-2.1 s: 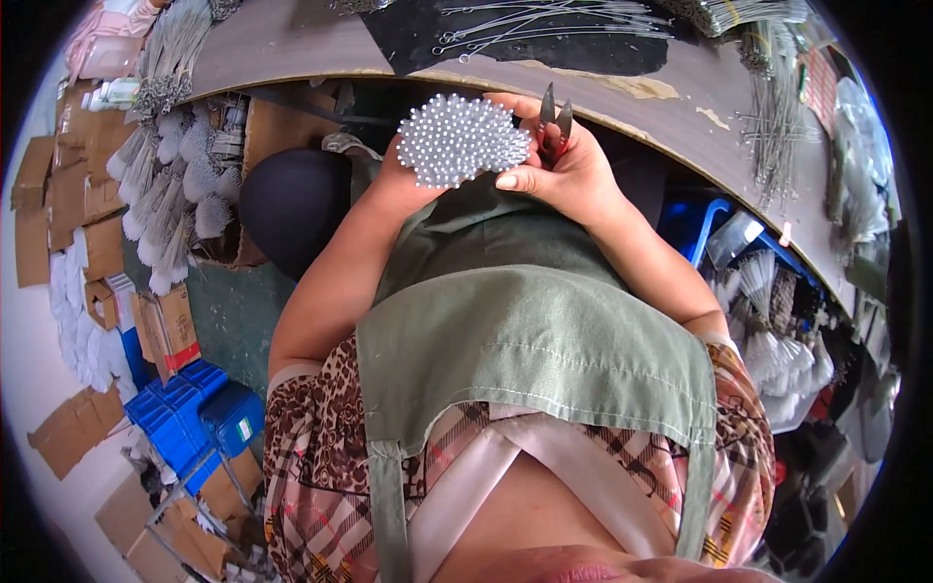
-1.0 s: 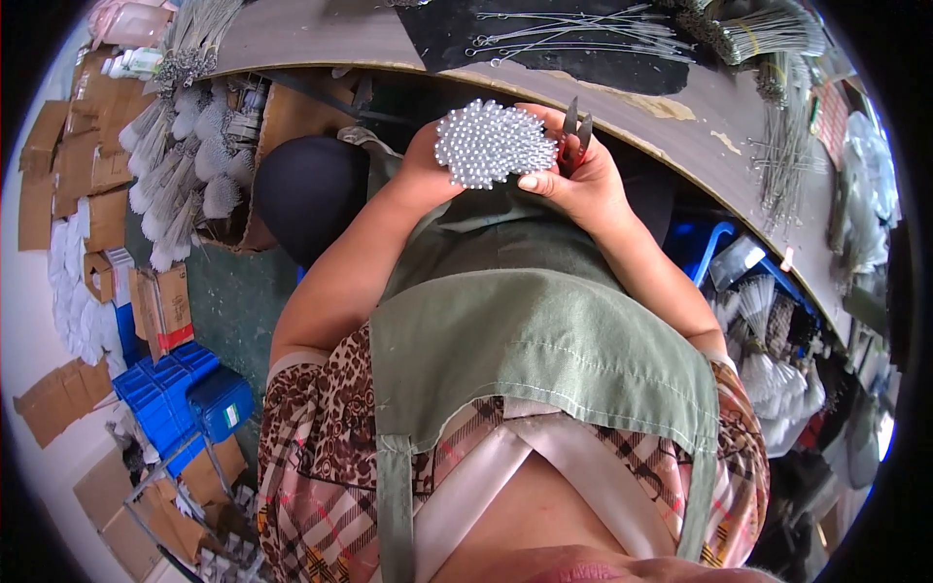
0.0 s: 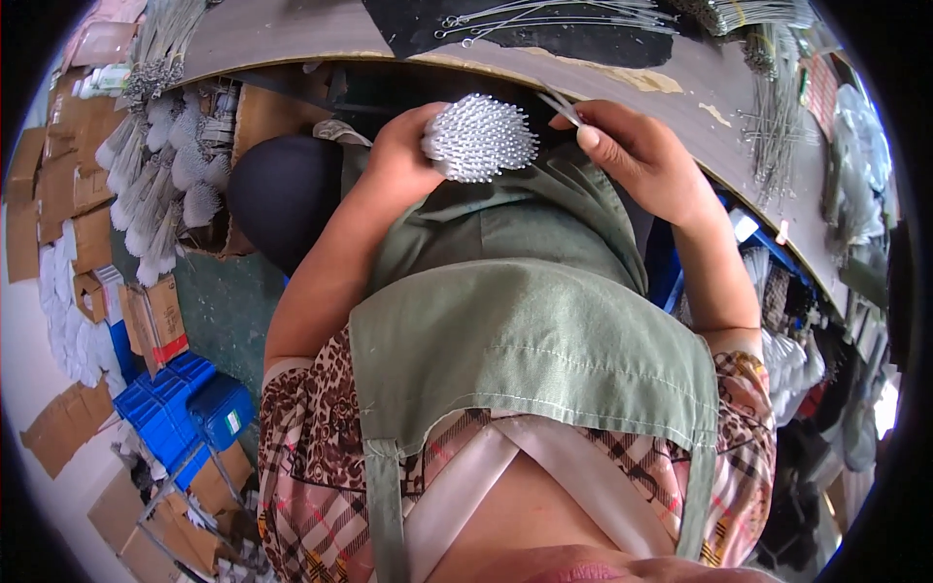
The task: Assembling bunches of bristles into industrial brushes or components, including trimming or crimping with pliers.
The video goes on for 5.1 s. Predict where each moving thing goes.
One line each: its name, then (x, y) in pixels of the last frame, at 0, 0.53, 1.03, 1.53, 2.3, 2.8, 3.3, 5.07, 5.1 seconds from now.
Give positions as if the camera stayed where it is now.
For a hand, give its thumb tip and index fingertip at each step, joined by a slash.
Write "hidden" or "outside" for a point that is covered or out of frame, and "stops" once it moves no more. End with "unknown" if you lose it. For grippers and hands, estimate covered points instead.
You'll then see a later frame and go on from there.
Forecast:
bundle of white-tipped wire brushes: (469, 140) (450, 146) (448, 143) (449, 143) (449, 141) (450, 141) (455, 130) (447, 138) (448, 138)
red-handled snips: (571, 115) (545, 153) (540, 149) (537, 149) (546, 150) (538, 147) (529, 135) (525, 175) (526, 175)
left hand: (469, 157)/(466, 117) (451, 143)/(459, 112) (444, 138)/(454, 109) (445, 136)/(457, 112) (447, 137)/(456, 110) (449, 136)/(458, 110) (461, 141)/(453, 108) (447, 132)/(450, 103) (446, 133)/(451, 103)
right hand: (581, 134)/(568, 124) (558, 164)/(562, 159) (555, 160)/(563, 158) (552, 160)/(559, 155) (550, 150)/(550, 169) (539, 150)/(544, 171) (539, 143)/(525, 165) (528, 190)/(529, 193) (528, 190)/(529, 195)

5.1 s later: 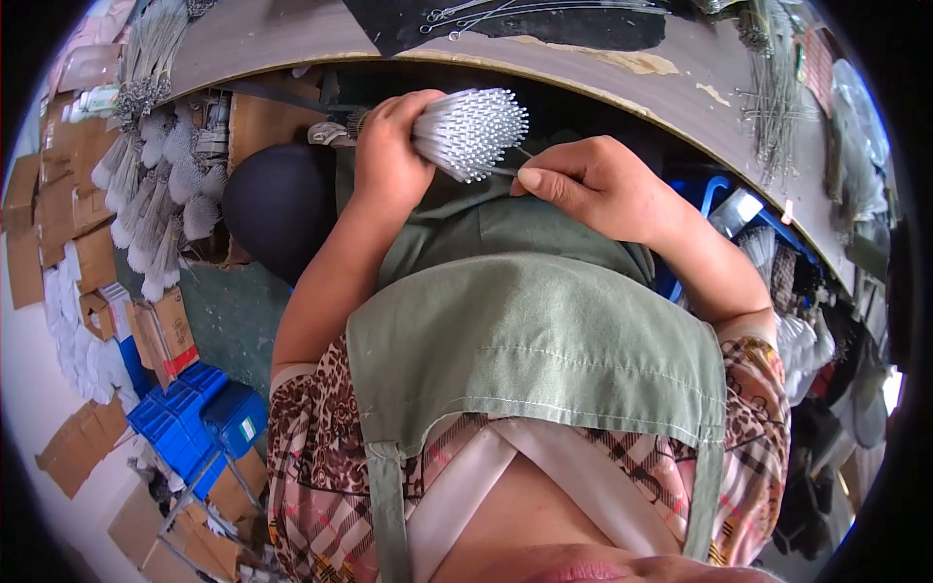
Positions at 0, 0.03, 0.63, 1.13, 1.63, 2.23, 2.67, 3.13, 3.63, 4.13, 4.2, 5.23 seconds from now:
bundle of white-tipped wire brushes: (440, 134) (441, 134) (439, 133) (434, 129) (428, 127) (425, 124) (422, 123) (414, 109) (455, 88) (439, 110) stops
red-handled snips: (522, 168) (522, 168) (512, 164) (525, 176) (518, 171) (512, 175) (507, 173) (514, 99) (526, 61) (497, 74) (497, 71) (550, 110)
left hand: (439, 128)/(440, 98) (439, 128)/(441, 98) (438, 128)/(441, 97) (448, 123)/(439, 91) (441, 119)/(430, 85) (437, 118)/(425, 84) (435, 116)/(420, 82) (461, 124)/(430, 85) (494, 145)/(408, 73) (476, 132)/(456, 76) (473, 129)/(458, 82) (450, 114)/(431, 86)
right hand: (526, 183)/(527, 186) (525, 183)/(527, 187) (517, 181)/(522, 181) (530, 194)/(526, 196) (517, 189)/(513, 191) (518, 191)/(516, 187) (514, 188)/(513, 184) (505, 129)/(494, 106) (461, 140)/(477, 47) (461, 161)/(439, 68) (460, 159)/(441, 69) (568, 118)/(562, 103)

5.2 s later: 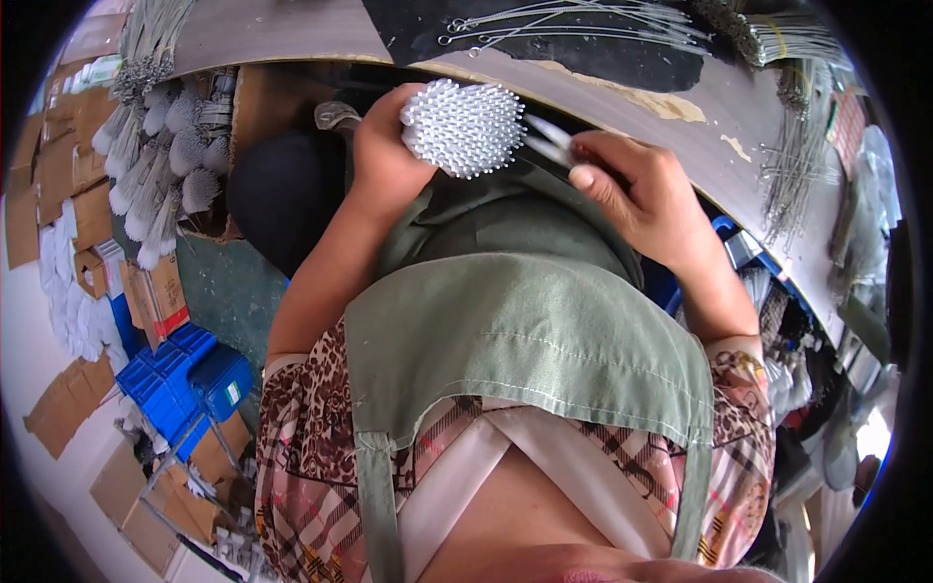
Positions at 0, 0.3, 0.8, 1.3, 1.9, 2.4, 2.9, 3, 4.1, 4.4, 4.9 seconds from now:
red-handled snips: (564, 152) (551, 181) (542, 179) (539, 178) (514, 187) stops
left hand: (460, 131)/(444, 99) (448, 127)/(437, 100) (442, 123)/(440, 102) (439, 122)/(431, 100) (455, 124)/(443, 101) (453, 128)/(436, 106) (443, 126)/(431, 105) stops
right hand: (582, 167)/(579, 142) (572, 199)/(573, 173) (562, 194)/(567, 172) (554, 192)/(562, 192) (524, 197)/(523, 201) (525, 199)/(528, 194) (537, 200)/(540, 194) (536, 200)/(539, 196) (540, 196)/(548, 186) stops

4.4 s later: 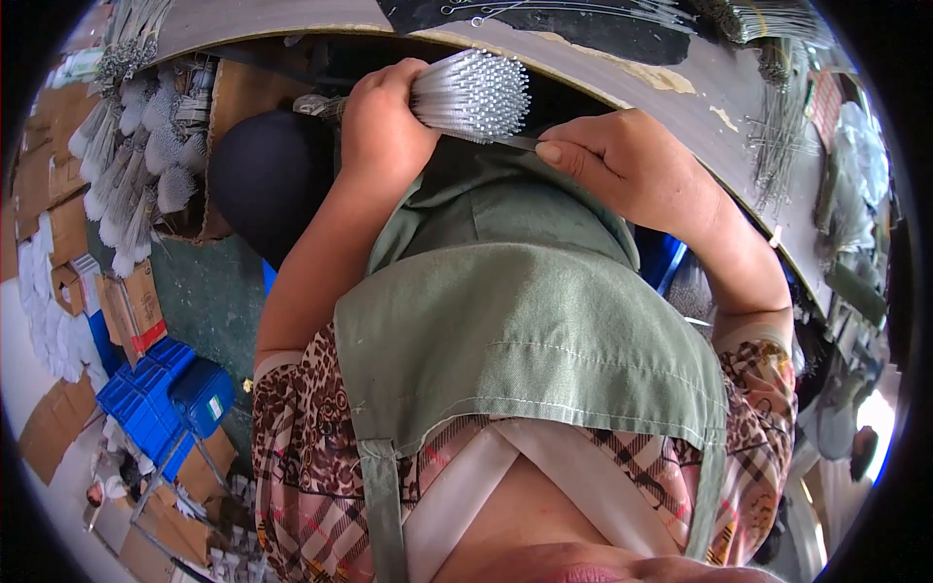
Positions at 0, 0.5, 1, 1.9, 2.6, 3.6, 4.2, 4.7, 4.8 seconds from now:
bundle of white-tipped wire brushes: (440, 99) (442, 99) (442, 95) (448, 87) (473, 99) (434, 84) stops
red-handled snips: (531, 144) (528, 145) (538, 133) (536, 118) (800, 171) hidden hidden hidden hidden
left hand: (438, 99)/(430, 74) (436, 102)/(430, 76) (438, 104)/(428, 75) (446, 105)/(432, 76) (474, 115)/(457, 87) (459, 114)/(440, 71) (458, 113)/(436, 70) (456, 113)/(435, 66) (458, 114)/(444, 71)
right hand: (553, 152)/(558, 149) (549, 154)/(558, 152) (555, 146)/(564, 142) (555, 129)/(563, 132) (793, 220)/(701, 240) unknown

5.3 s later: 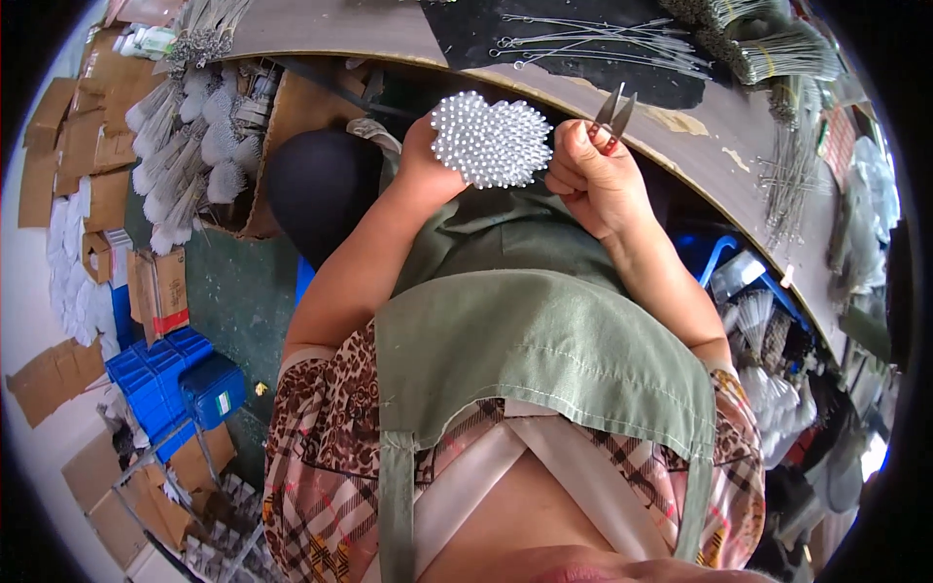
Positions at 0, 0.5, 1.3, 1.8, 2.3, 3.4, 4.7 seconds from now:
bundle of white-tipped wire brushes: (485, 143) (480, 150) (473, 152) (502, 209) (508, 218) (511, 219) (468, 140)
red-handled snips: (608, 124) (586, 132) (579, 129) (589, 179) (583, 200) (576, 194) (550, 129)
left hand: (481, 131)/(487, 114) (462, 121)/(480, 111) (485, 153)/(485, 123) (501, 183)/(513, 186) (509, 220)/(518, 207) (508, 228)/(526, 208) (483, 151)/(487, 125)
right hand: (580, 131)/(571, 149) (553, 140)/(553, 155) (558, 140)/(545, 155) (607, 165)/(587, 220) (591, 193)/(591, 238) (581, 191)/(588, 230) (501, 196)/(505, 103)

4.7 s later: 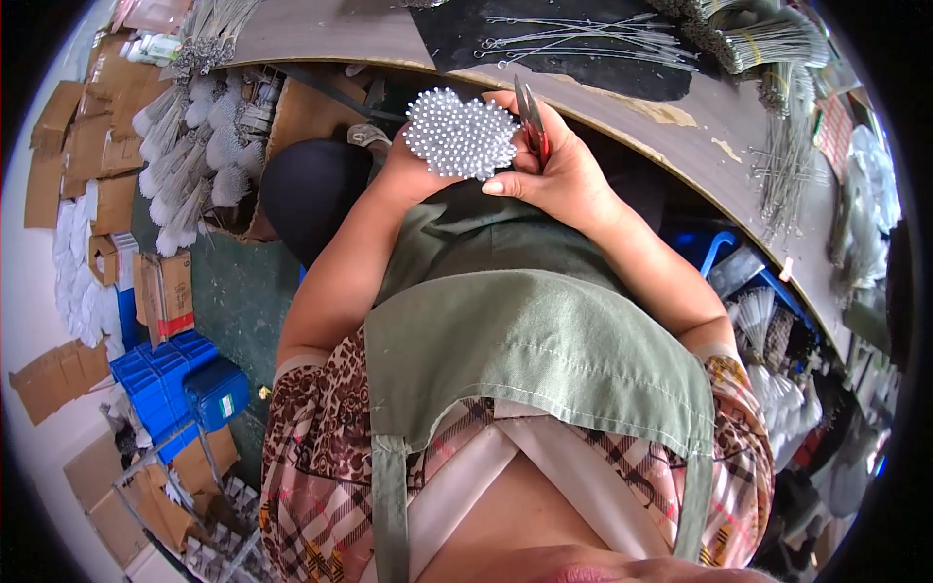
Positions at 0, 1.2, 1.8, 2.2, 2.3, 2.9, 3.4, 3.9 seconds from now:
bundle of white-tipped wire brushes: (458, 138) (451, 141) (424, 178) (432, 177) (430, 175) (426, 172) stops
red-handled snips: (534, 124) (558, 84) (511, 73) (510, 63) (509, 62) (504, 60) (507, 61) (512, 58)
left hand: (475, 151)/(479, 125) (471, 185)/(455, 122) (458, 194)/(452, 148) (453, 174)/(458, 159) (452, 173)/(456, 156) (448, 172)/(450, 151) stops
right hand: (487, 190)/(490, 100) (508, 156)/(495, 62) (490, 96)/(467, 86) (474, 90)/(485, 92) (474, 95)/(485, 94) (475, 94)/(481, 91) (473, 85)/(476, 88) (472, 82)/(490, 97)

